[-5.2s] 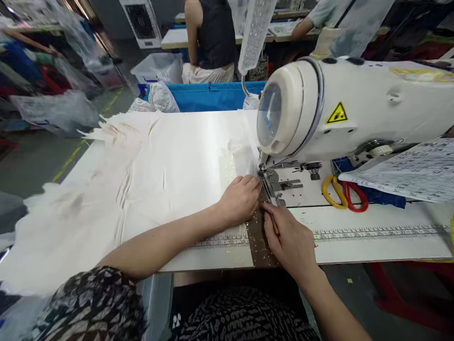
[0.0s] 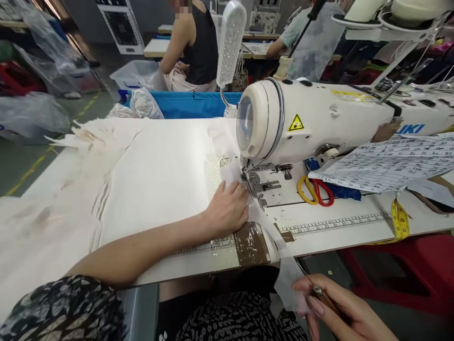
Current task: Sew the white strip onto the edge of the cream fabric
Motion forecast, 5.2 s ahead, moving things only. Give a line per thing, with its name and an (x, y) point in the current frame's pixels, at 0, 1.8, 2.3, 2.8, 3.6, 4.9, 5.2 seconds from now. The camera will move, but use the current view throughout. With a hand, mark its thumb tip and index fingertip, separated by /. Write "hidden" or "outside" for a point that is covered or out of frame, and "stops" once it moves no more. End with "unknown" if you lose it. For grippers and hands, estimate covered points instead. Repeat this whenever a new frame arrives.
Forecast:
wooden-handled awl: (319, 292) hidden hidden (286, 248) (248, 239) hidden hidden
cream fabric piece: (261, 223) (253, 219) (252, 218) (257, 217) (242, 216) (241, 210) (240, 210)
white fabric strip: (277, 242) hidden hidden (266, 225) (266, 222) hidden hidden
left hand: (249, 206)/(248, 193) (241, 201)/(245, 187) (243, 206)/(247, 192) (236, 196)/(245, 188) (238, 182)/(238, 185) (233, 183)/(236, 184) (232, 185)/(234, 182)

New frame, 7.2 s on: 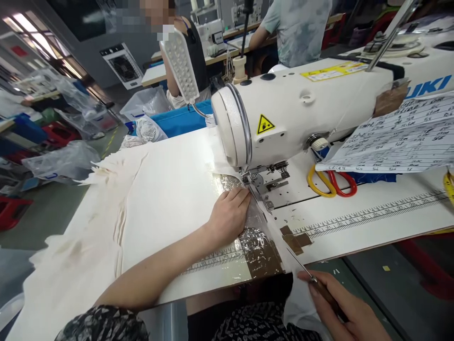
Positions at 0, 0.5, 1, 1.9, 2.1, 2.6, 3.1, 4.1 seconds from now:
wooden-handled awl: (315, 281) (299, 277) (302, 262) (274, 229) (271, 222) (270, 220) (265, 214) (258, 203)
cream fabric piece: (273, 237) (276, 255) (274, 250) (262, 238) (261, 235) (252, 225) (255, 233) (245, 211)
white fabric strip: (279, 239) (277, 240) (273, 225) (263, 211) (261, 208) hidden hidden hidden
left hand: (245, 207)/(251, 194) (241, 205)/(250, 193) (241, 199)/(249, 193) (241, 199)/(250, 195) (241, 199)/(250, 193) (248, 199)/(249, 192) (246, 191)/(247, 191) (233, 190)/(241, 190)
right hand: (311, 289)/(297, 275) (294, 282)/(279, 277) (294, 267)/(285, 257) (282, 236)/(271, 228) (277, 230)/(268, 222) (268, 227)/(259, 218) unknown

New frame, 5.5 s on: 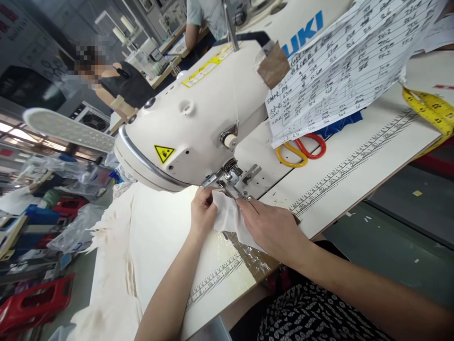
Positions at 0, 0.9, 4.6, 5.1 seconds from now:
cream fabric piece: (231, 216) (231, 219) (237, 201) (228, 195)
left hand: (216, 199)/(221, 194) (218, 195)/(220, 198) (242, 206)/(237, 191) (248, 209)/(240, 194)

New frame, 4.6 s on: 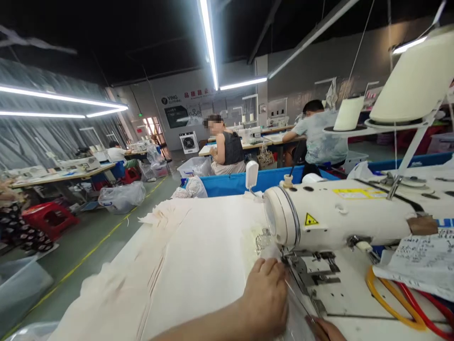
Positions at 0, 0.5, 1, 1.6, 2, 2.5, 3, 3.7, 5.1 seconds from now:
wooden-handled awl: hidden hidden (324, 338) outside outside outside outside outside (368, 298)
cream fabric piece: (287, 294) (281, 278) (286, 283) (284, 288) (280, 279) (273, 266) (273, 264) (268, 249) (271, 236)
white fabric strip: hidden hidden hidden (310, 331) outside outside outside hidden hidden
left hand: (293, 306)/(291, 281) (301, 317)/(295, 288) (299, 320)/(298, 300) (298, 319)/(297, 292) (297, 317)/(296, 290) (301, 322)/(298, 292) (305, 327)/(300, 294) (294, 302)/(290, 278) (265, 238)/(265, 232)

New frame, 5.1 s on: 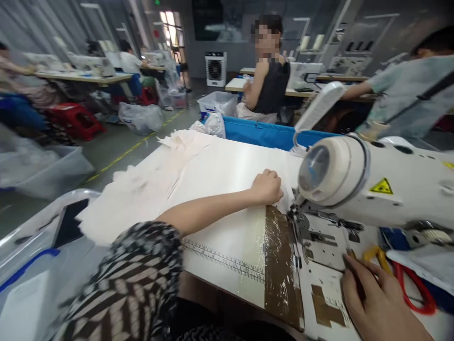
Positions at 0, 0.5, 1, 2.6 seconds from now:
cream fabric piece: (282, 189) (278, 191) (273, 254) (215, 249)
white fabric strip: hidden hidden (235, 224) (214, 278)
left hand: (277, 190)/(278, 185) (286, 165)/(284, 163) (217, 250)/(239, 247) (134, 217)/(134, 201)

